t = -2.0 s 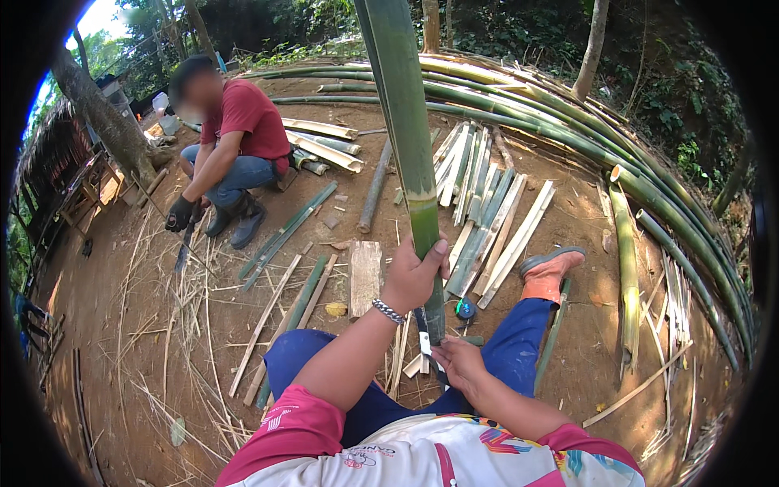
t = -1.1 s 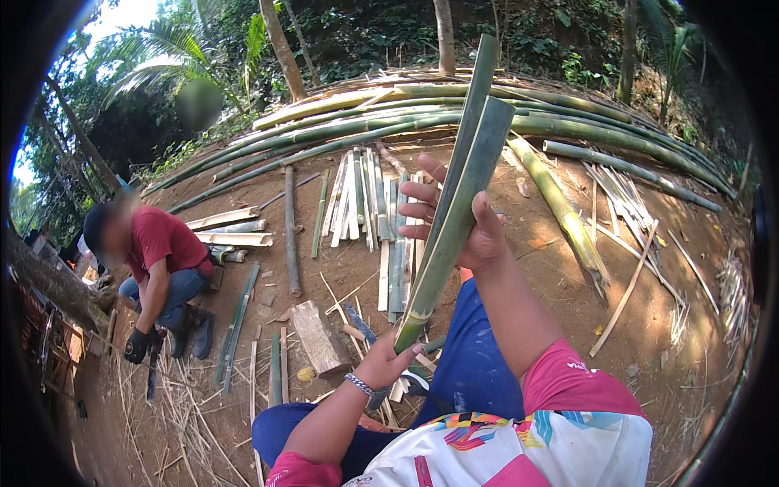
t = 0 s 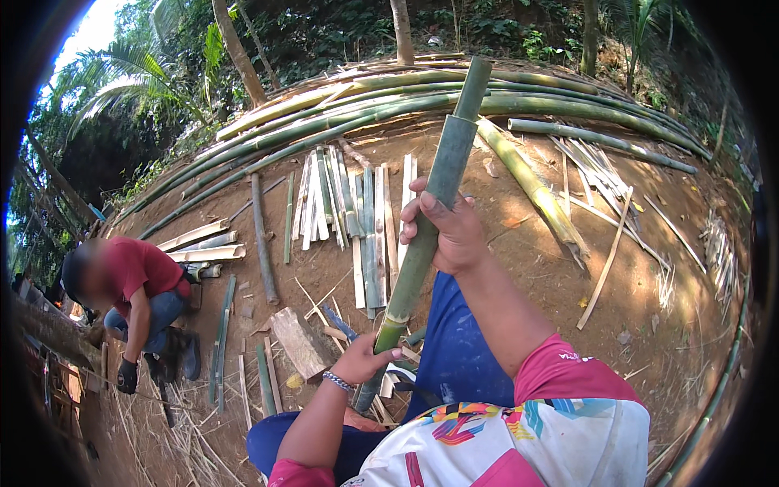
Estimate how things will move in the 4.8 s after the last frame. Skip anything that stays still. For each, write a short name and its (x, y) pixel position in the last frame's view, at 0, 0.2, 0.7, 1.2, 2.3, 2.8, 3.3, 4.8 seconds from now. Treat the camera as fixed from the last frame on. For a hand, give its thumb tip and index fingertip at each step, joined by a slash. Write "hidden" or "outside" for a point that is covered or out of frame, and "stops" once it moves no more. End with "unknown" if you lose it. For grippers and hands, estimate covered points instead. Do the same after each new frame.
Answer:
pair of split green bamboo slats: (416, 258) (406, 256) (314, 227) (256, 294) (295, 387) stops
hand saw with white and black handle: (374, 357) (374, 357) (374, 357) (374, 357) (386, 360) (367, 328) (350, 335) (300, 330)
left hand: (401, 353)/(399, 347) (397, 347)/(390, 327) (351, 287)/(319, 264) (281, 287)/(269, 285) (296, 394)/(290, 387) stops
right hand: (429, 194)/(415, 186) (406, 193)/(397, 182) (286, 249)/(293, 233) (218, 273)/(228, 229) (414, 381)/(412, 365) (400, 352)/(394, 340) (383, 347)/(379, 333) (341, 342)/(342, 331)

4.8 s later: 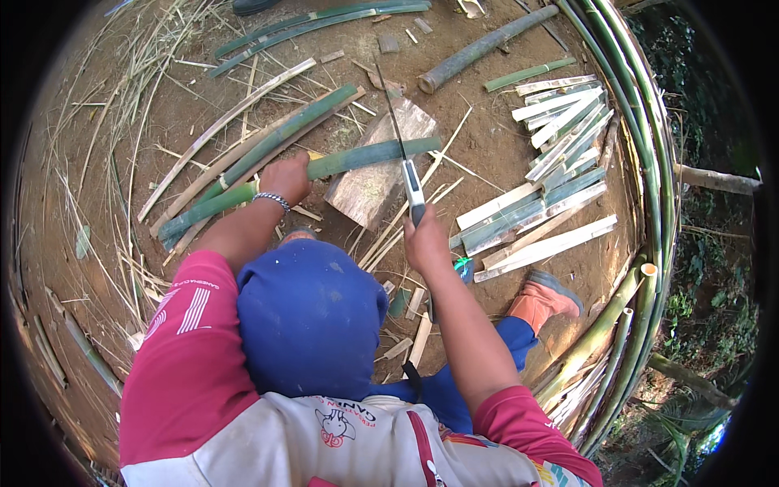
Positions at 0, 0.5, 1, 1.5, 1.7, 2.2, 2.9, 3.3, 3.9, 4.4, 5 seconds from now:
hand saw with white and black handle: (408, 164) (408, 161) (407, 163) (409, 163) (423, 259) (427, 259) (428, 260) (429, 263) (422, 233) (410, 181) (405, 171)
left hand: (302, 177)/(300, 164) (303, 180)/(300, 168) (302, 178)/(299, 168) (301, 180)/(299, 169) (300, 179)/(297, 172) (300, 181)/(298, 172) (315, 181)/(317, 153) (325, 176)/(321, 164) (324, 176)/(322, 168) (321, 168)/(321, 164) (319, 168)/(320, 163)
right hand: (409, 228)/(424, 220) (410, 225)/(425, 218) (409, 226)/(424, 218) (406, 228)/(422, 219) (416, 291)/(430, 280) (419, 293)/(435, 282) (425, 306)/(438, 290) (428, 311)/(439, 294) (421, 278)/(432, 270) (414, 249)/(428, 243) (407, 242)/(422, 236)

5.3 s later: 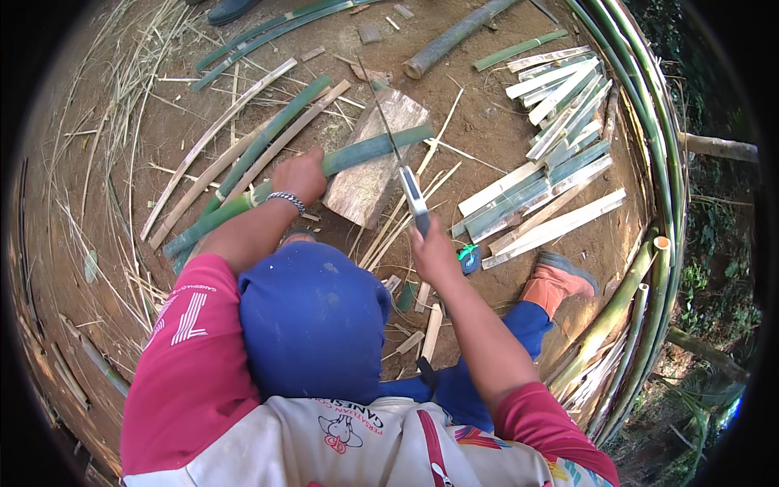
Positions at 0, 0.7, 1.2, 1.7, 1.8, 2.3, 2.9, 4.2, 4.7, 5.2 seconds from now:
pair of split green bamboo slats: (299, 174) (296, 170) (295, 172) (298, 173) (296, 170) (298, 173) (287, 176) (279, 177) (99, 245) outside
hand saw with white and black handle: (405, 172) (410, 205) (428, 248) (433, 267) (425, 236) (408, 187) (399, 163) (413, 247) stops
left hand: (315, 170)/(315, 165) (310, 169)/(311, 162) (312, 167)/(312, 162) (313, 169)/(314, 164) (311, 166)/(312, 162) (313, 171)/(313, 165) (314, 167)/(312, 161) (313, 218)/(284, 196) unknown
right hand: (413, 230)/(427, 225) (419, 266)/(432, 256) (425, 280)/(438, 271) (432, 311)/(444, 299) (425, 280)/(438, 270) (414, 245)/(428, 238) (399, 230)/(414, 226) (358, 179)/(376, 142) (425, 338)/(424, 325) (489, 379)/(541, 338)

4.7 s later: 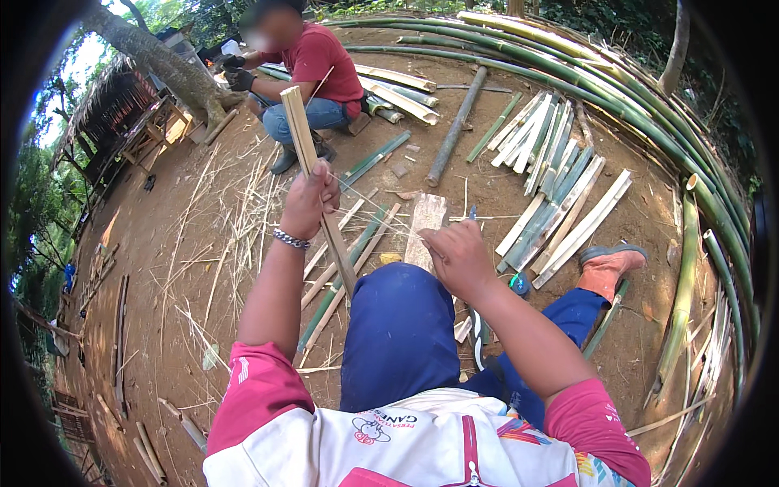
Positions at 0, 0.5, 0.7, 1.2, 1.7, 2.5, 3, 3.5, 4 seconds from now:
pair of split green bamboo slats: (320, 197) (312, 222) (355, 245) (309, 215) (280, 210) (314, 172) (318, 203) (296, 226) (349, 128)
narrow grey-green bamboo slat: (554, 213) (554, 213) (554, 213) (554, 213) (554, 213) (554, 213) (549, 211) (557, 212) (575, 204)
left hand: (317, 164)/(328, 183) (313, 194)/(339, 195) (370, 240)/(392, 235) (304, 168)/(334, 179) (302, 153)/(282, 161) (333, 146)/(326, 146) (311, 173)/(309, 173) (328, 222)/(324, 221) (369, 122)/(367, 132)
right hand: (430, 244)/(425, 235) (478, 261)/(488, 224) (448, 206)/(457, 162) (475, 298)/(479, 297) (488, 364)/(491, 358) (502, 301)/(505, 293) (514, 254)/(531, 252) (541, 251)/(545, 247) (546, 300)/(551, 282)

